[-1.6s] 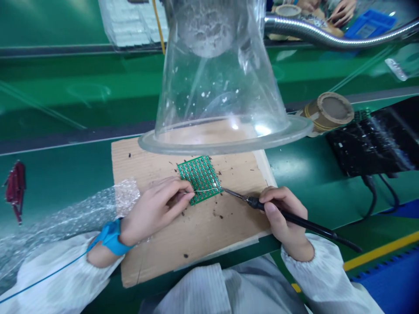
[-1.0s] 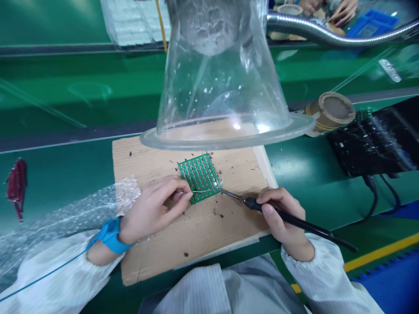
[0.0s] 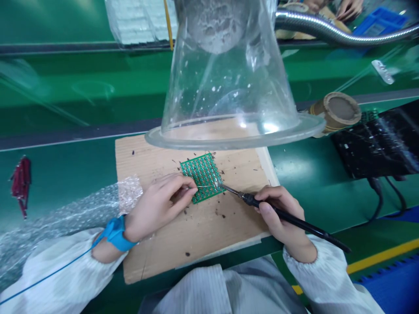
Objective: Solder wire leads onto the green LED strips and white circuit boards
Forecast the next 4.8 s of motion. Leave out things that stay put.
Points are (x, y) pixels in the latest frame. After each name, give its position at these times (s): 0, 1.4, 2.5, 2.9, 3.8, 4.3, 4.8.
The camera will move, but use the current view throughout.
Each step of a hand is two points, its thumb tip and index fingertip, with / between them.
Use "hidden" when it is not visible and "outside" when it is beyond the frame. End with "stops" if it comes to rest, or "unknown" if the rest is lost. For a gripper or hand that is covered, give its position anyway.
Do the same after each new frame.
black soldering iron: (266, 206) (266, 195) (263, 192) (263, 192) (261, 191) (262, 190) (265, 189)
thin silver solder wire: (198, 188) (195, 174) (196, 172) (196, 171) (195, 171) (196, 171) (195, 166)
left hand: (193, 190)/(194, 191) (192, 176)/(182, 182) (193, 173)/(185, 178) (192, 173)/(185, 178) (192, 173)/(188, 176) (193, 173)/(187, 177) (190, 168)/(186, 172)
right hand: (257, 203)/(257, 200) (258, 189)/(256, 190) (254, 187)/(253, 186) (254, 186)/(253, 186) (253, 186)/(252, 185) (253, 186)/(252, 185) (259, 183)/(257, 183)

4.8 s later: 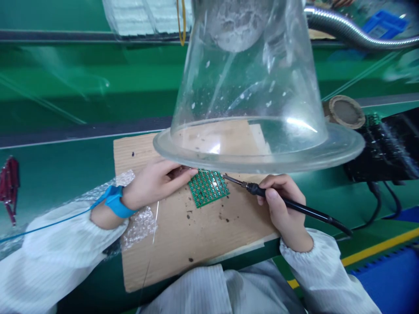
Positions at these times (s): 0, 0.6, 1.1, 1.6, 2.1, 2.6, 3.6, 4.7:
black soldering iron: (270, 194) (273, 171) (265, 185) (266, 186) (263, 188) (263, 187) stops
right hand: (264, 188)/(262, 187) (272, 162)/(268, 166) (261, 181)/(254, 183) (259, 182)/(256, 187) (255, 185)/(252, 186) (256, 182)/(250, 183) (253, 178)/(249, 180) (251, 178)/(248, 178)

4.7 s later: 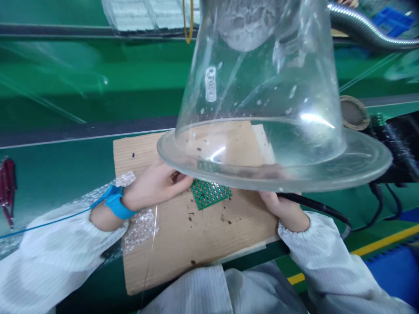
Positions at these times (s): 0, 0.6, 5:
black soldering iron: (265, 187) (264, 186) (267, 175)
thin silver solder wire: (196, 174) (195, 174) (185, 148)
left hand: (196, 176)/(186, 180) (197, 176)/(186, 182) (182, 149)/(187, 148)
right hand: (255, 181)/(252, 181) (255, 182)/(252, 184) (260, 167)/(258, 173)

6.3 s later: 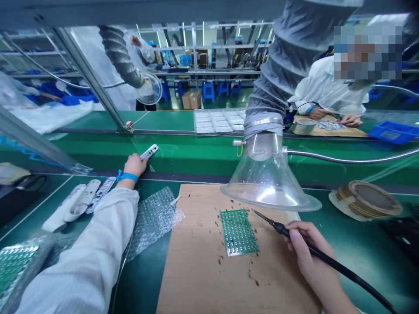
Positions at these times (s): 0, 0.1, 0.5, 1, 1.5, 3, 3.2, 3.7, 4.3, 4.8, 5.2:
black soldering iron: (295, 237) (296, 239) (299, 240) (293, 239) (265, 237) (258, 238) (256, 239) (253, 239) stops
thin silver solder wire: (134, 208) (135, 208) (145, 213) (195, 196) (198, 207) (200, 212) stops
white oval circuit board: (149, 154) (150, 154) (175, 186) (213, 222) stops
left hand: (149, 160)/(142, 159) (151, 159)/(145, 160) (184, 166)/(181, 166) (199, 191)/(195, 194) (199, 208)/(192, 207) stops
right hand: (290, 229)/(288, 231) (292, 230)/(289, 231) (291, 231)/(289, 231) (288, 227)/(286, 230) (259, 229)/(259, 230) (250, 232)/(249, 229) (249, 235)/(246, 230) (246, 237)/(242, 231) (245, 238)/(243, 233) (246, 238)/(243, 231) (245, 237)/(242, 230)

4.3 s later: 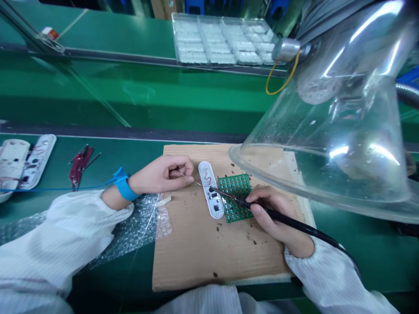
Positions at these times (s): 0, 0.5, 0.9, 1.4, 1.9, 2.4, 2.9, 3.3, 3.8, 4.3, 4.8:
black soldering iron: (258, 208) (258, 208) (258, 207) (261, 207) (262, 208) (264, 207) (262, 205) (262, 204) (261, 202) (271, 201) (276, 197)
right hand: (249, 206)/(247, 201) (250, 206)/(247, 200) (249, 205)/(246, 198) (252, 204)/(248, 197) (254, 203)/(251, 197) (254, 203)/(252, 196) (252, 201)/(251, 197) (253, 199)/(251, 196) (251, 198)/(251, 196) (261, 193)/(261, 191) (270, 189)/(265, 189)

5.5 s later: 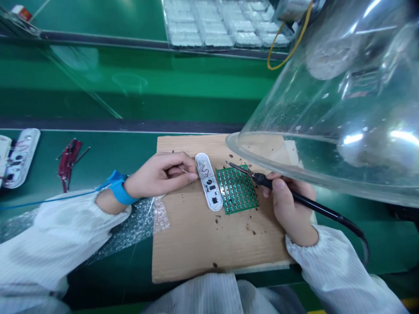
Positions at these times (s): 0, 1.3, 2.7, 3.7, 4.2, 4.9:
black soldering iron: (278, 188) (261, 200) (268, 198) (288, 184) stops
thin silver solder wire: (193, 175) (187, 170) (189, 171) (203, 207) (188, 157) (197, 160)
white oval circuit board: (209, 181) (209, 182) (209, 182) (206, 179) (174, 102) (174, 102)
left hand: (195, 174)/(192, 177) (185, 168)/(179, 170) (185, 166)/(180, 170) (210, 213)/(217, 197) (182, 142)/(185, 137) (191, 159)/(195, 155)
right hand: (271, 179)/(266, 179) (251, 197)/(248, 193) (258, 194)/(254, 191) (287, 176)/(278, 174) unknown

